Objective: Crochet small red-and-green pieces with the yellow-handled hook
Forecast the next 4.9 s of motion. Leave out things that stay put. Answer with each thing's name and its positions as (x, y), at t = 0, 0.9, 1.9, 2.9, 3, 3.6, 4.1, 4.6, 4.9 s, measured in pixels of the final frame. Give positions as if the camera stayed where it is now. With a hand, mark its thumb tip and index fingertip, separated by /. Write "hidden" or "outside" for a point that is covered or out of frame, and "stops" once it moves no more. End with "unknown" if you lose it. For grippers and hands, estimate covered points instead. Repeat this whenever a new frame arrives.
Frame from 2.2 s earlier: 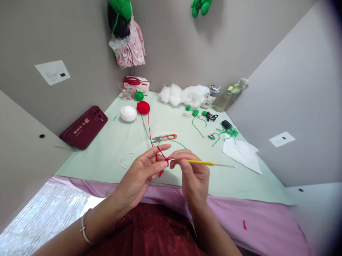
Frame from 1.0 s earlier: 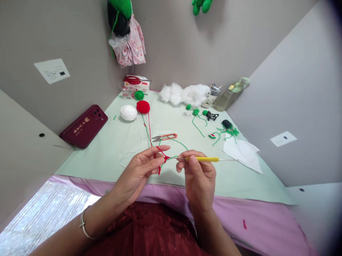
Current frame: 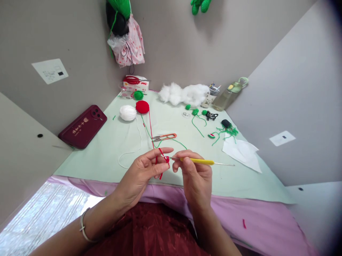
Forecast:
yellow-handled crochet hook: (200, 161) (190, 174) (194, 177) (207, 169) (206, 169) (205, 169) (204, 169) (185, 202) (178, 195)
left hand: (171, 162)/(173, 150) (170, 158)/(166, 141) (169, 156)/(170, 148) (167, 159)/(164, 144) stops
right hand: (184, 157)/(178, 157) (173, 161)/(167, 157) (174, 164)/(167, 160) (186, 162)/(178, 161) (185, 162)/(177, 162) (184, 164)/(176, 165) (183, 165)/(174, 166) (172, 176)/(166, 167) (168, 175)/(164, 166)

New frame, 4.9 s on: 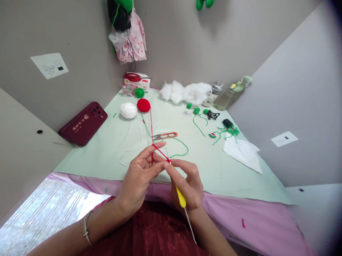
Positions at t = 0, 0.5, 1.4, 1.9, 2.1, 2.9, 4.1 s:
yellow-handled crochet hook: (180, 194) (184, 196) (193, 202) (187, 205) (197, 190) (205, 182) (203, 162)
right hand: (169, 174)/(166, 165) (174, 175)/(168, 168) (174, 179)/(170, 175) (174, 178)/(167, 174) (178, 169)/(172, 166) (183, 168)/(176, 165) (189, 162)/(180, 162)

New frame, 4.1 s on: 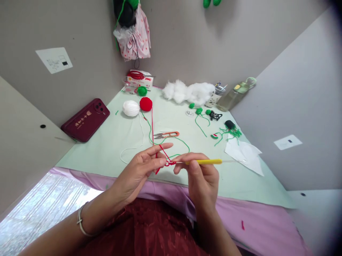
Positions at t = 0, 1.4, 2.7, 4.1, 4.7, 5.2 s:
yellow-handled crochet hook: (206, 161) (201, 165) (228, 197) (202, 167) (212, 172) (207, 166)
small red crochet piece: (169, 164) (171, 161) (176, 170) (171, 158) (169, 156) (173, 161)
left hand: (169, 157)/(172, 144) (172, 162)/(172, 148) (174, 165)/(174, 148) (173, 157)/(171, 143) (171, 155)/(169, 144) (174, 157)/(162, 135)
right hand: (191, 161)/(182, 161) (186, 159)/(180, 159) (194, 180)/(187, 172) (182, 160)/(175, 157) (191, 162)/(182, 160) (186, 162)/(178, 160)

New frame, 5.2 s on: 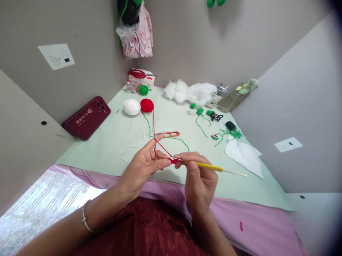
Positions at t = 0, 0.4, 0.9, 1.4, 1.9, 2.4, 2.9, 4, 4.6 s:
yellow-handled crochet hook: (208, 166) (205, 173) (195, 192) (207, 161) (203, 164) (204, 180) (204, 161) (206, 157) (207, 163)
left hand: (175, 157)/(163, 134) (172, 153)/(162, 134) (169, 152)/(159, 129) (173, 158)/(171, 142) (176, 161)/(175, 145) (175, 156)/(175, 146) (176, 160)/(177, 148) (171, 155)/(173, 146) (173, 156)/(174, 145)
right hand: (188, 162)/(180, 160) (182, 160)/(176, 157) (177, 172)/(170, 164) (191, 158)/(182, 158) (186, 157)/(178, 158) (181, 164)/(175, 159) (188, 157)/(181, 156) (192, 156)/(183, 157) (189, 159)/(182, 158)

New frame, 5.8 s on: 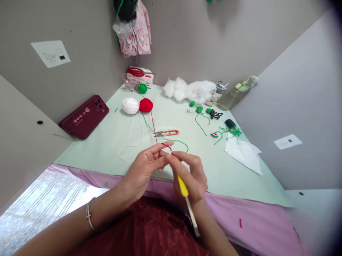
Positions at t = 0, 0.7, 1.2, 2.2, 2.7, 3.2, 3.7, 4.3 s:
yellow-handled crochet hook: (183, 187) (191, 167) (193, 165) (189, 160) (185, 159) (192, 160) (193, 166) (192, 165)
small red crochet piece: (170, 154) (170, 158) (171, 159) (169, 161) (171, 164) (172, 158) (171, 156) (170, 155)
left hand: (175, 154)/(175, 144) (173, 155)/(173, 144) (170, 154)/(172, 145) (167, 157)/(173, 141) (165, 163)/(176, 147) (162, 151)/(166, 142) (172, 157)/(171, 144) (173, 155)/(171, 140)
right hand: (175, 163)/(169, 157) (171, 158)/(171, 158) (172, 158)/(174, 157) (171, 158)/(174, 157) (173, 161)/(175, 161) (174, 156)/(178, 156) (171, 155)/(175, 156) (172, 154)/(173, 155)

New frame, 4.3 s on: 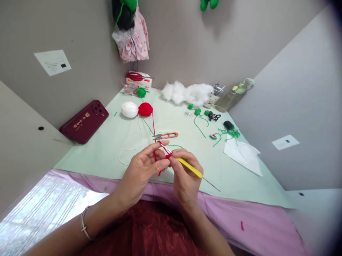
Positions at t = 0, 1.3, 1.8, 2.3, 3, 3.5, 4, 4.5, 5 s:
yellow-handled crochet hook: (190, 167) (189, 169) (188, 171) (194, 165) (205, 157) (181, 193) (200, 165) (205, 173) (181, 188)
left hand: (171, 158)/(169, 143) (163, 157)/(165, 144) (170, 157)/(168, 145) (165, 156)/(164, 139) (167, 155)/(169, 142) (168, 157)/(169, 145) (168, 156)/(170, 147) (166, 156)/(168, 147) (170, 159)/(172, 147)
right hand: (170, 157)/(172, 158) (170, 157)/(172, 160) (169, 158)/(171, 159) (173, 157)/(168, 156) (187, 155)/(178, 158) (172, 168)/(163, 162) (179, 159)/(171, 158) (181, 163)/(174, 160) (171, 164)/(165, 159)

